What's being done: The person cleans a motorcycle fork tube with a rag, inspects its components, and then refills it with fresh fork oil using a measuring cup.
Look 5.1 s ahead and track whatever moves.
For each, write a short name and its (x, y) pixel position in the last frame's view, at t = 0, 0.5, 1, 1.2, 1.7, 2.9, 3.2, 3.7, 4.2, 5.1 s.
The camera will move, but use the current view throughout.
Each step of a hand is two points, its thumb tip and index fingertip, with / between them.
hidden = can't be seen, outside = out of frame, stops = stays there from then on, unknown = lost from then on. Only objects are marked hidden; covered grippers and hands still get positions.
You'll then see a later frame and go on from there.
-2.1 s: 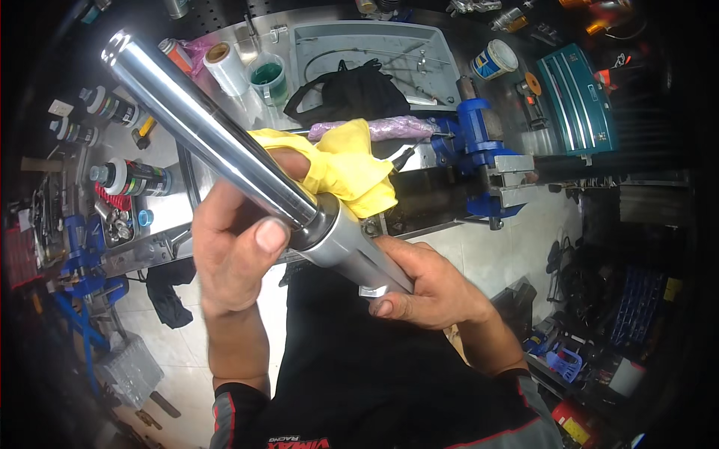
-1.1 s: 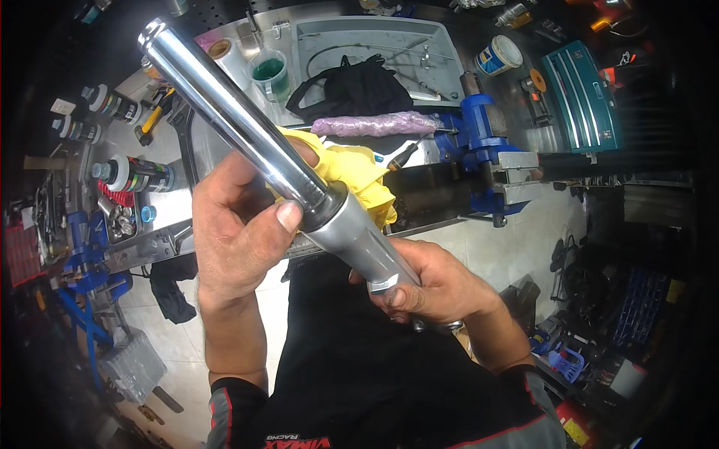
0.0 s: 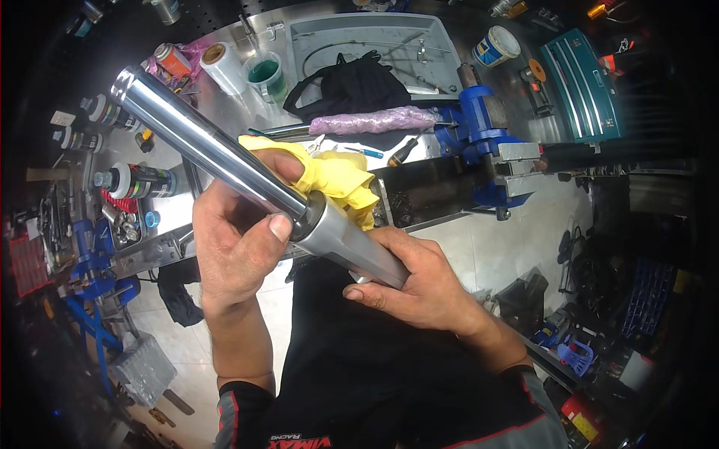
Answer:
chrome and silver motorcycle fork tube: (290, 202) (306, 193) (325, 190) (336, 182) (319, 206) (367, 178) (357, 152) (259, 174) (245, 172) (301, 249)
yellow rag: (331, 180) (361, 174) (350, 151) (381, 175) (336, 150) (278, 161) (190, 324) (431, 158) (395, 217) (255, 180)
left hand: (287, 225)/(288, 167) (288, 212)/(296, 153) (219, 87)/(298, 100) (280, 107)/(336, 135) (195, 66)/(276, 59) (171, 157)/(244, 118) (144, 287)/(175, 169) (290, 181)/(317, 163) (302, 182)/(314, 173) (182, 83)/(224, 91)
right hand: (350, 300)/(358, 245) (385, 302)/(356, 269) (429, 291)/(361, 290) (435, 287)/(363, 286) (435, 318)/(363, 299) (441, 318)/(366, 273) (428, 301)/(365, 254) (356, 301)/(356, 249) (341, 288)/(359, 226) (350, 327)/(348, 301)

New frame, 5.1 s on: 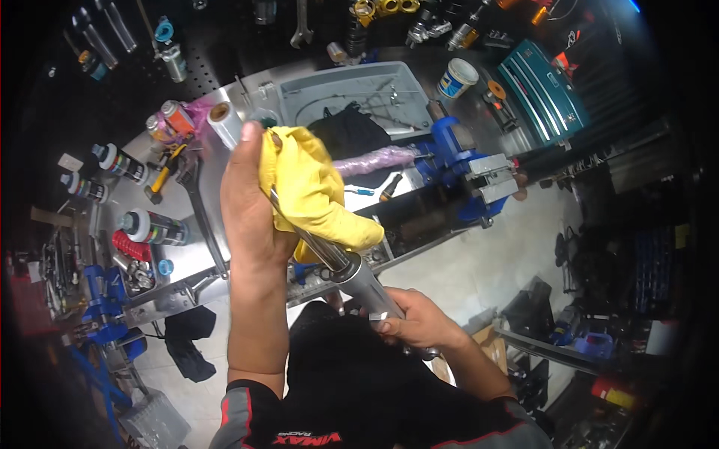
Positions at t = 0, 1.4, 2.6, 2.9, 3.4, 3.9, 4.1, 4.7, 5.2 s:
chrome and silver motorcycle fork tube: (330, 254) (404, 238) (492, 143) (499, 143) (500, 142) (458, 157) (450, 169) (452, 113) (480, 77)
yellow rag: (309, 191) (248, 212) (257, 209) (257, 209) (257, 209) (257, 209) (257, 209) (234, 196) (408, 259)
blue bench vise: (469, 171) (469, 171) (469, 171) (442, 168) (469, 169) (474, 166) stops
left hand: (242, 129)/(274, 137) (255, 227)/(239, 214) (505, 164)/(494, 159) (510, 165)/(499, 160) (511, 164)/(502, 158) (488, 177)/(477, 170) (466, 190)/(453, 179) (217, 195)/(219, 188) (375, 239)/(377, 208)
right hand: (373, 325)/(367, 309) (413, 306)/(407, 281) (446, 251)/(444, 251) (457, 232)/(446, 232) (451, 246)/(453, 239) (463, 228)/(465, 218) (428, 206)/(430, 191) (392, 180)/(400, 169) (426, 150)/(427, 146)

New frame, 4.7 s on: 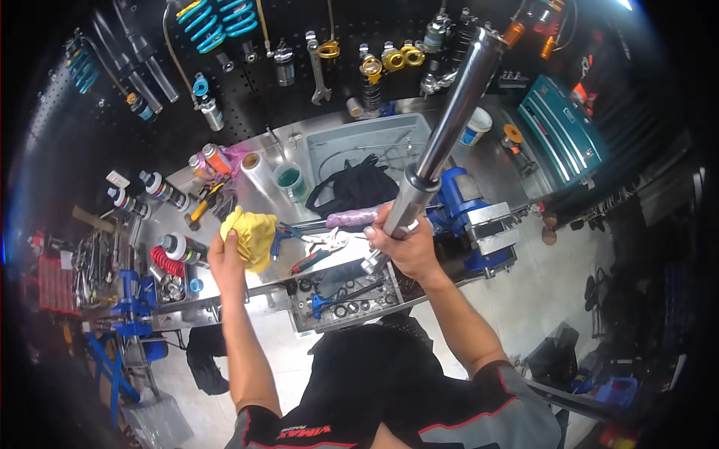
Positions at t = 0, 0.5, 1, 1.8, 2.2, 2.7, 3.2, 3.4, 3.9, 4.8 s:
chrome and silver motorcycle fork tube: (427, 171) (434, 138) (365, 92) (289, 157) (388, 189) (417, 166) (433, 163) (443, 158) (451, 161) (433, 172)
yellow rag: (250, 237) (365, 299) (416, 282) (433, 238) (480, 224) (480, 215) (486, 219) (489, 220) (492, 220) (478, 223)
blue bench vise: (474, 217) (474, 217) (474, 217) (474, 217) (474, 217) (474, 217) (474, 217) (454, 213) (464, 215) (460, 215)
left hand: (238, 234)/(241, 228) (346, 281)/(352, 256) (396, 250)/(377, 199) (411, 253)/(403, 210) (458, 240)/(451, 211) (461, 227)/(457, 203) (466, 228)/(462, 206) (471, 229)/(467, 209) (472, 230)/(470, 211) (460, 233)/(459, 212)
right hand: (371, 233)/(380, 223) (376, 212)/(383, 207) (387, 216)/(375, 179) (439, 269)/(433, 233) (498, 216)/(489, 200) (493, 217)/(490, 200) (503, 247)/(506, 243) (475, 275)/(463, 280) (424, 295)/(425, 294) (455, 279)/(462, 277)

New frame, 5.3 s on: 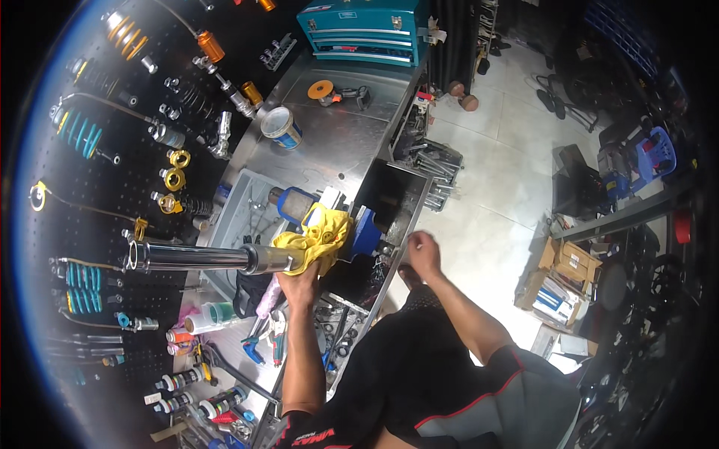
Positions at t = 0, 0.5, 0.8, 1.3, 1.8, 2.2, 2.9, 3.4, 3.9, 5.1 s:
chrome and silver motorcycle fork tube: (239, 259) (240, 263) (184, 309) (183, 338) (220, 324) (236, 326) (275, 299) (253, 327) (286, 296) (305, 279)
yellow rag: (316, 238) (318, 238) (290, 258) (278, 291) (293, 301) (290, 336) (266, 364) (282, 339) (307, 309) (331, 284)
left hand: (314, 258)/(298, 243) (313, 261)/(295, 246) (281, 278)/(260, 263) (271, 304)/(252, 297) (287, 318)/(266, 303) (309, 340)/(290, 318) (260, 371)/(249, 353) (271, 329)/(261, 315) (295, 297)/(290, 287) (320, 274)/(321, 269)
right hand: (407, 238)/(411, 235) (351, 206)/(359, 212) (354, 196)/(352, 196) (361, 206)/(353, 198) (381, 199)/(376, 185) (277, 337)/(270, 318) (268, 343)/(277, 337) (304, 329)/(297, 322) (319, 298)/(311, 294) (357, 295)/(360, 273)

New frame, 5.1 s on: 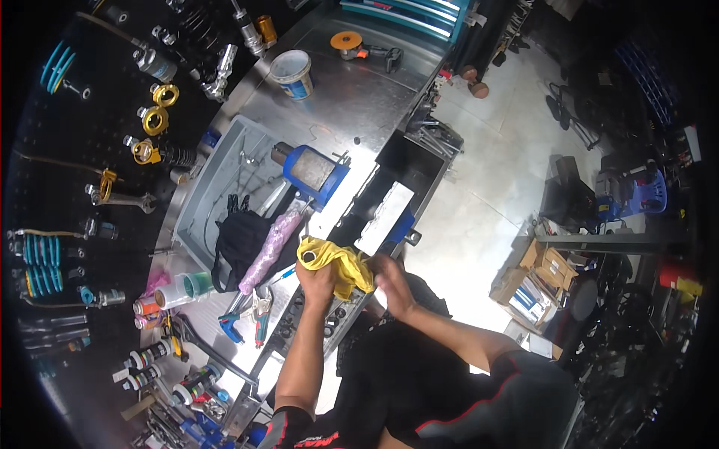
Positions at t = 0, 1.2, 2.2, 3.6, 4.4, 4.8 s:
chrome and silver motorcycle fork tube: (309, 258) (337, 255) (380, 200) (372, 230) (366, 250) (379, 254)
yellow rag: (339, 266) (348, 250) (359, 231) (353, 234) (346, 249) (342, 250)
left hand: (327, 254)/(328, 247) (356, 260)/(343, 236) (365, 268)/(357, 260) (369, 241)/(362, 230) (370, 249)/(357, 234) (371, 250)/(358, 234)
right hand: (366, 281)/(369, 255) (343, 260)/(343, 248) (352, 234)/(357, 223) (347, 248)/(346, 235) (368, 257)/(339, 239) (362, 251)/(342, 235)

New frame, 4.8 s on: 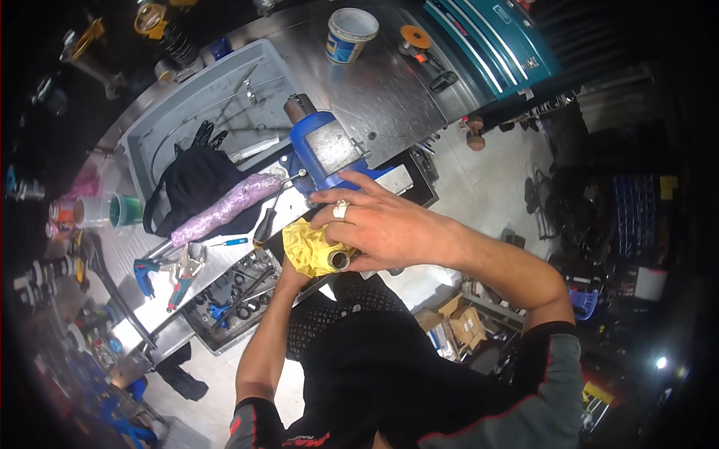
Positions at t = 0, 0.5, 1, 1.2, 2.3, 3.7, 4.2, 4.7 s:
chrome and silver motorcycle fork tube: (338, 260) (347, 248) (364, 240) (364, 241) (362, 241) (356, 231) (354, 233) (337, 238)
yellow rag: (311, 247) (312, 242) (330, 235) (332, 235) (333, 237) (333, 238) (334, 234) (327, 234)
blue bench vise: (339, 168) (339, 168) (339, 168) (339, 168) (339, 168) (339, 168) (339, 168) (345, 192)
left hand: (332, 253)/(325, 231) (333, 248)/(324, 230) (347, 242)/(338, 224) (346, 241)/(338, 225) (348, 241)/(340, 229) (350, 241)/(340, 222) (348, 236)/(339, 217) (341, 243)/(333, 225)
right hand: (352, 267)/(339, 243) (357, 249)/(341, 234) (377, 235)/(371, 222) (381, 231)/(378, 221) (389, 232)/(385, 223) (380, 243)/(381, 235) (391, 234)/(394, 230) (382, 275)/(388, 256)

